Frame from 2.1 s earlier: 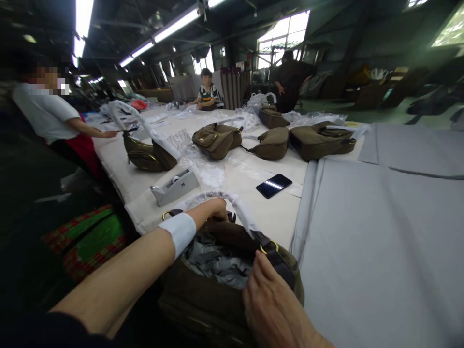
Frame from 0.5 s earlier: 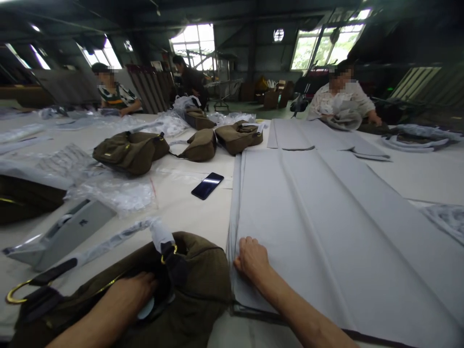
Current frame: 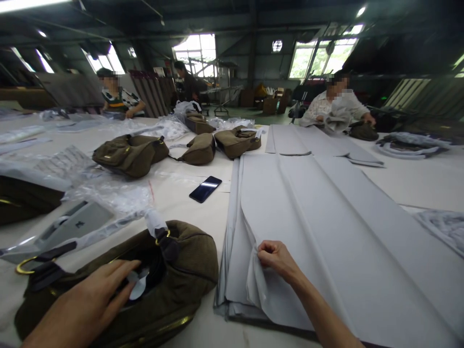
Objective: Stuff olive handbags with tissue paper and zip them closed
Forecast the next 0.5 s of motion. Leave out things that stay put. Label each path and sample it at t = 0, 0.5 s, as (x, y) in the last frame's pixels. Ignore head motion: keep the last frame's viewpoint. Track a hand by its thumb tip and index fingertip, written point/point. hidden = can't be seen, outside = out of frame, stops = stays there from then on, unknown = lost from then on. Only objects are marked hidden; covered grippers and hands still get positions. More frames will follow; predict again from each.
left hand: (131, 285)/(142, 265) (248, 252)/(252, 250)

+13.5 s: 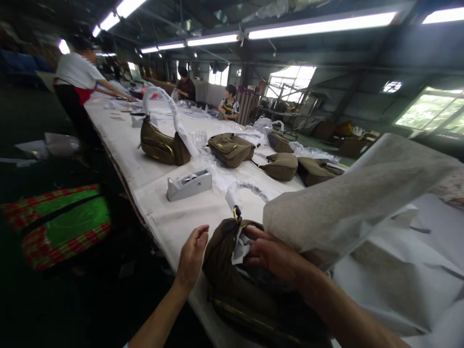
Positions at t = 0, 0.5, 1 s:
olive handbag with wrapped handle: (257, 290) (265, 305) (260, 299)
white tissue paper sheet: (355, 222) (332, 230) (319, 217)
left hand: (207, 234)/(213, 230) (245, 293)/(239, 289) (232, 291)/(231, 286)
right hand: (247, 250)/(237, 238) (240, 266)/(232, 254) (254, 264)/(254, 266)

